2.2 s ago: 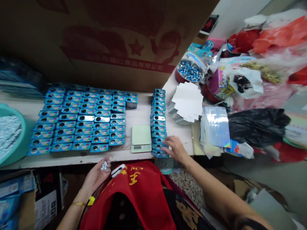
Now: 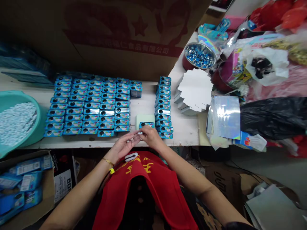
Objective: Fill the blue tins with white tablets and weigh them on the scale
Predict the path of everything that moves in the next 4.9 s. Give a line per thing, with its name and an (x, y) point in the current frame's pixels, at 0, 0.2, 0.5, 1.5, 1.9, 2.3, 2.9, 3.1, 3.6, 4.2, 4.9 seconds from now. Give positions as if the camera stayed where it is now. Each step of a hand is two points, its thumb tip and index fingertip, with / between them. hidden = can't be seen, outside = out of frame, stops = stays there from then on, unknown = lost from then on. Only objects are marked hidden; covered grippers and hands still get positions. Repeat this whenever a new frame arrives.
blue tin: (147, 125) (147, 125) (147, 125) (146, 125) (143, 109) (136, 93) stops
blue tin: (166, 135) (166, 135) (166, 135) (166, 135) (166, 135) (166, 135) (162, 134) (162, 134) (155, 133) (136, 98) (136, 98)
handful of white tablets: (131, 139) (128, 140) (125, 145) (125, 147) (118, 146) (116, 146) hidden hidden hidden hidden hidden
left hand: (134, 138)/(137, 132) (132, 136)/(135, 131) (127, 140)/(131, 135) (126, 142)/(127, 138) (120, 142)/(121, 138) (118, 142)/(119, 138) (132, 114)/(131, 113) (134, 95)/(133, 95) unknown
right hand: (140, 135)/(137, 134) (145, 126)/(142, 125) (147, 126)/(144, 124) (151, 130)/(150, 120) (145, 112)/(144, 105) (157, 107)/(154, 103) (164, 138)/(161, 135) (164, 138)/(161, 136) (160, 138)/(158, 138) (158, 130)/(157, 128) (162, 128)/(159, 127)

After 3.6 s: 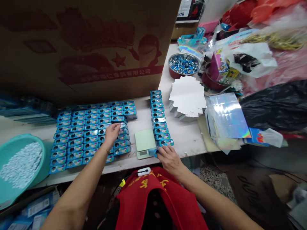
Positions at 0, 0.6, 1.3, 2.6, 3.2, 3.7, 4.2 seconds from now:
blue tin: (154, 151) (131, 118) stops
blue tin: hidden hidden (162, 145) (163, 143) (143, 146) stops
right hand: (160, 156)/(157, 156) (156, 148)/(155, 146) (160, 145)/(157, 145) (166, 149)/(163, 145) (142, 149)/(142, 150) (150, 143)/(149, 142) (152, 142)/(150, 141)

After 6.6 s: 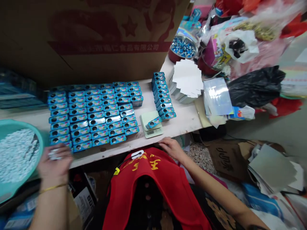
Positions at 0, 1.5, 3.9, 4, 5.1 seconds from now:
blue tin: (168, 116) (168, 116) (159, 121) (159, 121) (161, 119)
handful of white tablets: hidden (140, 143) hidden (145, 141) (152, 145)
right hand: (160, 145)/(157, 144) (163, 121)/(158, 121) (159, 125)/(157, 126) (161, 125)/(158, 123) (164, 132)/(160, 127)

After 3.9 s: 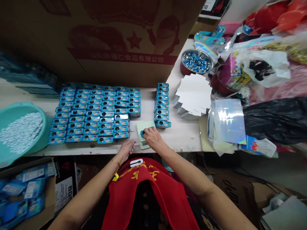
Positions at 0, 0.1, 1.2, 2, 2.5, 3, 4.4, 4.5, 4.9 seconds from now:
blue tin: (147, 132) (147, 132) (148, 131) (145, 131) (143, 138) (148, 130) stops
handful of white tablets: hidden (129, 149) (133, 156) (128, 147) (133, 140) (128, 142) (127, 162) (127, 159) (124, 158)
left hand: (134, 142)/(136, 143) (131, 143)/(134, 144) (133, 155)/(136, 149) (128, 141)/(132, 140) (134, 134)/(135, 133) (130, 136)/(132, 135) (131, 159)/(132, 156) (130, 159)/(131, 154) (125, 157)/(127, 151)
right hand: (146, 136)/(145, 137) (148, 137)/(146, 134) (148, 146)/(145, 138) (150, 134)/(148, 128) (152, 139)/(146, 131) (150, 133)/(151, 127) (128, 160)/(125, 157) (131, 156)/(129, 151) (151, 136)/(149, 126)

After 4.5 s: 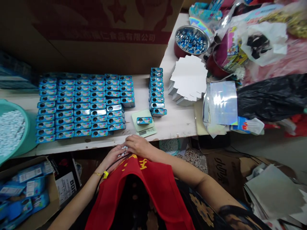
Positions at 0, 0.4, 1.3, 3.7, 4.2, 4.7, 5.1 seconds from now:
blue tin: (144, 120) (144, 121) (142, 120) (128, 106) stops
blue tin: (159, 112) (159, 112) (159, 112) (147, 119) stops
handful of white tablets: (124, 150) (121, 150) (125, 137) hidden (125, 142) (129, 144) (135, 141)
left hand: (127, 150)/(128, 145) (122, 148)/(123, 142) (126, 129)/(128, 131) (137, 127)/(139, 129) (126, 136)/(128, 135) (131, 140)/(134, 136) (138, 138)/(142, 132)
right hand: (128, 146)/(126, 142) (147, 126)/(144, 115) (141, 120)/(141, 115) (147, 123)/(144, 123) (167, 126)/(164, 125) (152, 144)/(150, 143) (140, 140)/(137, 137)

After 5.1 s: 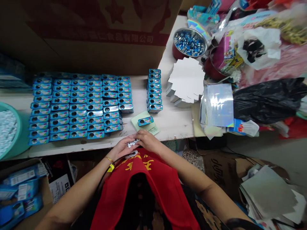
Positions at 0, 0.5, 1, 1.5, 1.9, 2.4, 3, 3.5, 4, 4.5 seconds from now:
handful of white tablets: (132, 144) (133, 138) (130, 133) (121, 152) (122, 150) (125, 146) (125, 147) (123, 151) (123, 150) (125, 148)
left hand: (135, 141)/(139, 135) (135, 135)/(140, 129) (131, 131)/(135, 124) (125, 149)/(129, 140) (124, 147)/(128, 139) (126, 144)/(132, 136) (126, 144)/(129, 139) (125, 148)/(130, 140) (126, 147)/(132, 140) (127, 141)/(132, 139)
right hand: (137, 142)/(134, 139) (139, 137)/(137, 137) (143, 123)/(139, 122) (127, 150)/(127, 149) (128, 147)/(126, 146) (145, 128)/(143, 127) (132, 142)/(128, 139) (128, 148)/(125, 145) (146, 124)/(142, 123) (144, 129)/(142, 126)

